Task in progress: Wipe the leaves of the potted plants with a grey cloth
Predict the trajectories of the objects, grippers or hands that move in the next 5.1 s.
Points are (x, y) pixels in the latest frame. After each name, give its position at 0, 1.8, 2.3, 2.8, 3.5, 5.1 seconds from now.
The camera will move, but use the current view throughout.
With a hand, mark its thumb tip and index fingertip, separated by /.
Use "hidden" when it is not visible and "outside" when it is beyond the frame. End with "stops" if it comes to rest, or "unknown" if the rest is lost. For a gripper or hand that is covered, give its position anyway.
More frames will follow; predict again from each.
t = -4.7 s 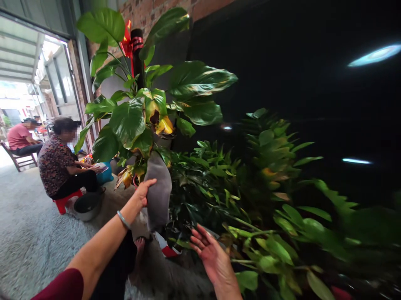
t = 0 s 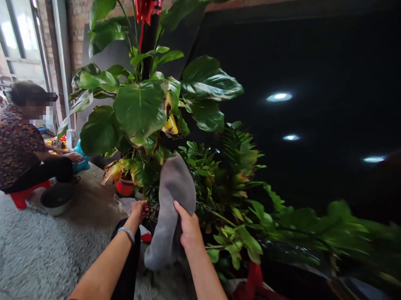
grey cloth: (171, 212) (173, 245) (165, 236) (161, 233) (185, 244) (181, 249)
right hand: (171, 205)/(172, 205) (181, 226)/(180, 227) (167, 218)/(166, 219) (164, 215)/(163, 216) (189, 232)/(188, 233) (195, 225)/(190, 224)

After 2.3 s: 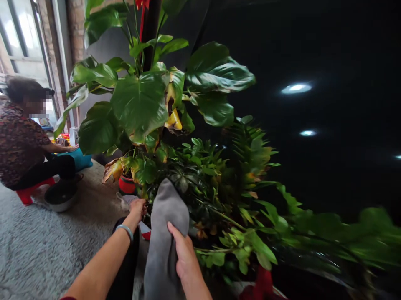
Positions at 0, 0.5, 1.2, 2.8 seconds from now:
grey cloth: (165, 238) (160, 234) (186, 247) (181, 252)
right hand: (167, 219)/(166, 219) (163, 216)/(163, 216) (189, 235)/(190, 235) (196, 227)/(192, 225)

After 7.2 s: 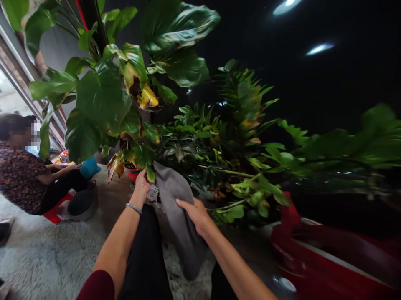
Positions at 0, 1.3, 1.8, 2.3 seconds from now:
grey cloth: (180, 215) (214, 183) (215, 192) (197, 207)
left hand: (147, 169)/(147, 167) (168, 184)/(167, 187) (168, 185)/(165, 186) unknown
right hand: (177, 199)/(176, 199) (213, 182)/(217, 179) (216, 180)/(224, 182) (197, 186)/(201, 185)

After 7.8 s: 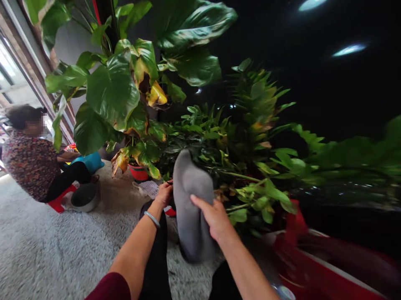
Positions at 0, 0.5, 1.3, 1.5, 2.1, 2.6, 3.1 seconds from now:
grey cloth: (194, 208) (199, 206) (199, 227) (199, 234) (193, 217) (192, 227) (191, 232)
left hand: (177, 186)/(177, 182) (176, 186)/(175, 180) (159, 173)/(157, 170) (166, 173)/(163, 169) (167, 180)/(166, 177) (169, 181)/(167, 179) (172, 184)/(170, 181)
right hand: (192, 196)/(194, 197) (209, 194)/(209, 197) unknown

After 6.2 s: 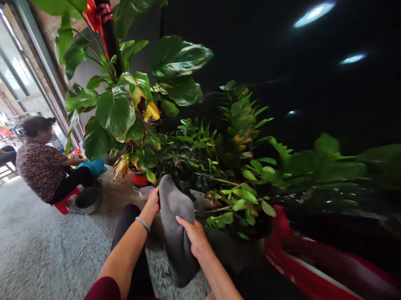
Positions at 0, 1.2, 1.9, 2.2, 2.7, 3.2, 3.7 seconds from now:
grey cloth: (177, 228) (176, 229) (169, 173) (172, 195) (184, 190) (173, 190) (168, 191)
left hand: (165, 186)/(169, 188) (178, 215)/(179, 212) (173, 175)/(170, 170) (176, 189)/(177, 185) (187, 187)/(188, 181) (176, 189)/(176, 185) (171, 186)/(170, 183)
right hand: (177, 216)/(178, 216) (173, 221)/(174, 212) (185, 184)/(188, 186) (188, 194)/(192, 197) (191, 197)/(193, 197) stops

